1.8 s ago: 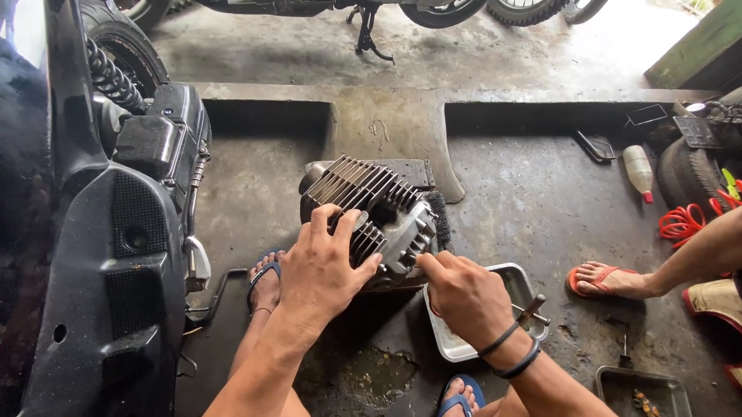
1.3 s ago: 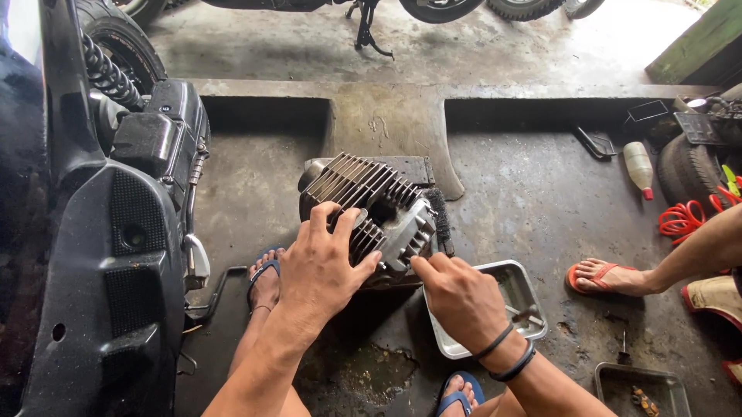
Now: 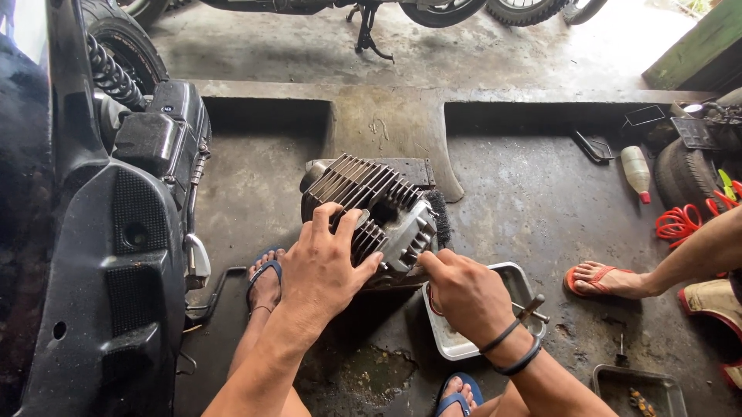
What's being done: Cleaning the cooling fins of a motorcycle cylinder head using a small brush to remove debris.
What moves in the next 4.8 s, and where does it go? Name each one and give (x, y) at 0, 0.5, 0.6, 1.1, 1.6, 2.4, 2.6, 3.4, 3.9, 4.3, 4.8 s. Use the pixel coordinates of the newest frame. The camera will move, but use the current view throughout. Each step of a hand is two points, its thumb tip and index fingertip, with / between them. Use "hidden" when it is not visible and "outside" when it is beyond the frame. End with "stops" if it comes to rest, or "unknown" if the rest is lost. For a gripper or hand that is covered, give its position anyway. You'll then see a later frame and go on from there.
thin metal T-handle tool: (521, 308) (521, 311) (524, 314) (521, 313) (522, 312) (518, 312) (518, 307) (518, 306) (519, 300) (522, 303) (536, 308)
left hand: (373, 257)/(352, 215) (373, 257)/(351, 212) (373, 257)/(352, 213) (371, 257)/(350, 214) (372, 258)/(351, 213) (372, 257)/(351, 213) (372, 258)/(351, 214) (371, 258)/(350, 215) (370, 257)/(349, 214) (369, 258)/(349, 214) (386, 254)/(373, 217)

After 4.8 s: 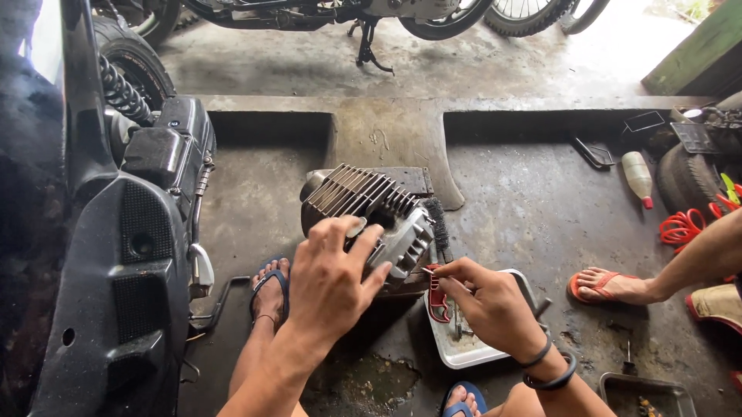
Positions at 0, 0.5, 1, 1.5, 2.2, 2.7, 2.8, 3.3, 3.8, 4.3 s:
thin metal T-handle tool: (536, 310) (464, 301) (477, 299) (490, 296) (518, 314) (516, 312) (516, 313) (522, 299) (527, 301) (527, 308)
left hand: (387, 260)/(374, 225) (420, 288)/(416, 284) (406, 262)/(403, 265) (369, 199)/(351, 162) (363, 200)/(334, 163) (360, 197)/(337, 159) (363, 199)/(336, 161) (354, 199)/(323, 169) stops
right hand: (443, 287)/(438, 278) (439, 304)/(438, 295) (464, 305)/(451, 288) (433, 280)/(419, 264) (436, 280)/(421, 258) (431, 280)/(419, 259) (433, 283)/(420, 261) (440, 275)/(427, 256) (441, 274)/(427, 257) (437, 278)/(427, 263)

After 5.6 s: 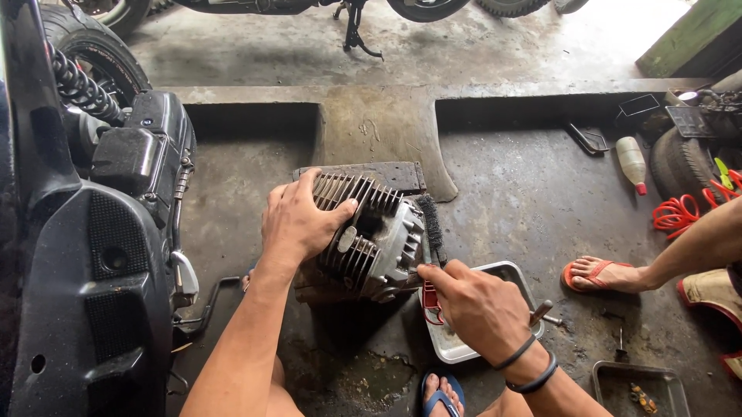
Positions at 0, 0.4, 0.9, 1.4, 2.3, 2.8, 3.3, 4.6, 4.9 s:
right hand: (441, 284)/(427, 266) (440, 284)/(427, 268) (440, 281)/(427, 263) (432, 288)/(424, 264) (436, 284)/(423, 263) (431, 289)/(421, 269) (429, 286)/(424, 271) (432, 286)/(436, 280) (437, 277)/(442, 275)

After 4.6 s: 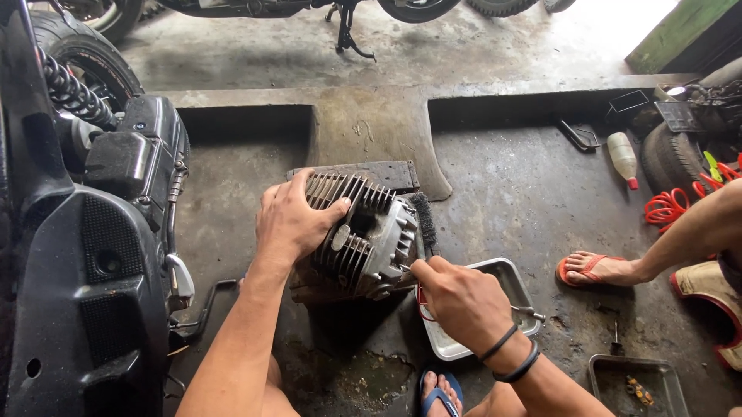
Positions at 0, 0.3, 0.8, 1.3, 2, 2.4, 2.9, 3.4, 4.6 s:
thin metal T-handle tool: (518, 309) (522, 301) (517, 301) (510, 253) (509, 245) (511, 236) (516, 242) (518, 288) (515, 301)
right hand: (426, 281)/(428, 276) (430, 273)/(435, 270) (433, 281)/(421, 266) (426, 265)/(420, 258) (442, 271)/(425, 266) (443, 273)/(427, 264) (443, 271)/(430, 267) (432, 268)/(424, 263) (420, 277)/(418, 264)

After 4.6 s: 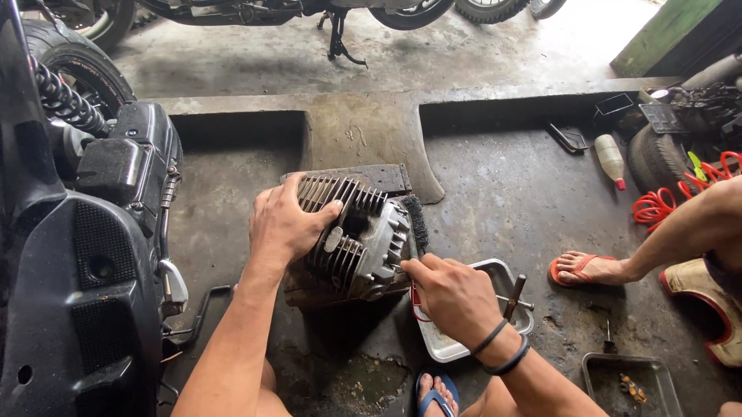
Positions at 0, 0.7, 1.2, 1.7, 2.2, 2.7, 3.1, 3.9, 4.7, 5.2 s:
thin metal T-handle tool: (504, 299) (504, 307) (498, 299) (499, 303) (506, 292) (447, 280) (475, 251) (481, 265) (462, 301) (463, 301)
left hand: (336, 208)/(305, 179) (337, 208)/(305, 179) (334, 209)/(303, 180) (335, 209)/(304, 179) (334, 205)/(307, 175) (411, 272)/(406, 258) (400, 262)/(395, 262) (395, 235)/(403, 244) (358, 240)/(339, 208) (347, 235)/(336, 203)
right hand: (412, 277)/(410, 264) (421, 275)/(420, 271) (415, 271)/(417, 276) (417, 277)/(412, 271) (418, 273)/(411, 263) (427, 281)/(421, 270) (468, 248)/(475, 244) (442, 275)/(429, 245) (405, 280)/(405, 273) (406, 282)/(406, 274)

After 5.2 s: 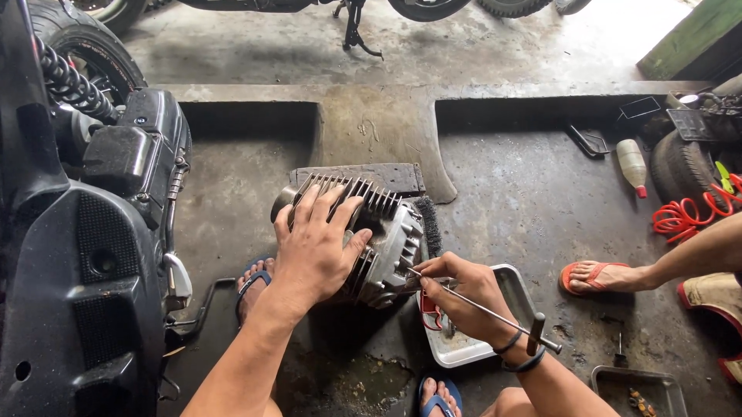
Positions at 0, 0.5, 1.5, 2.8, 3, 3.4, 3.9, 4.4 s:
thin metal T-handle tool: (483, 309) (481, 314) (478, 310) (475, 309) (474, 311) (472, 324) (473, 318) (475, 317)

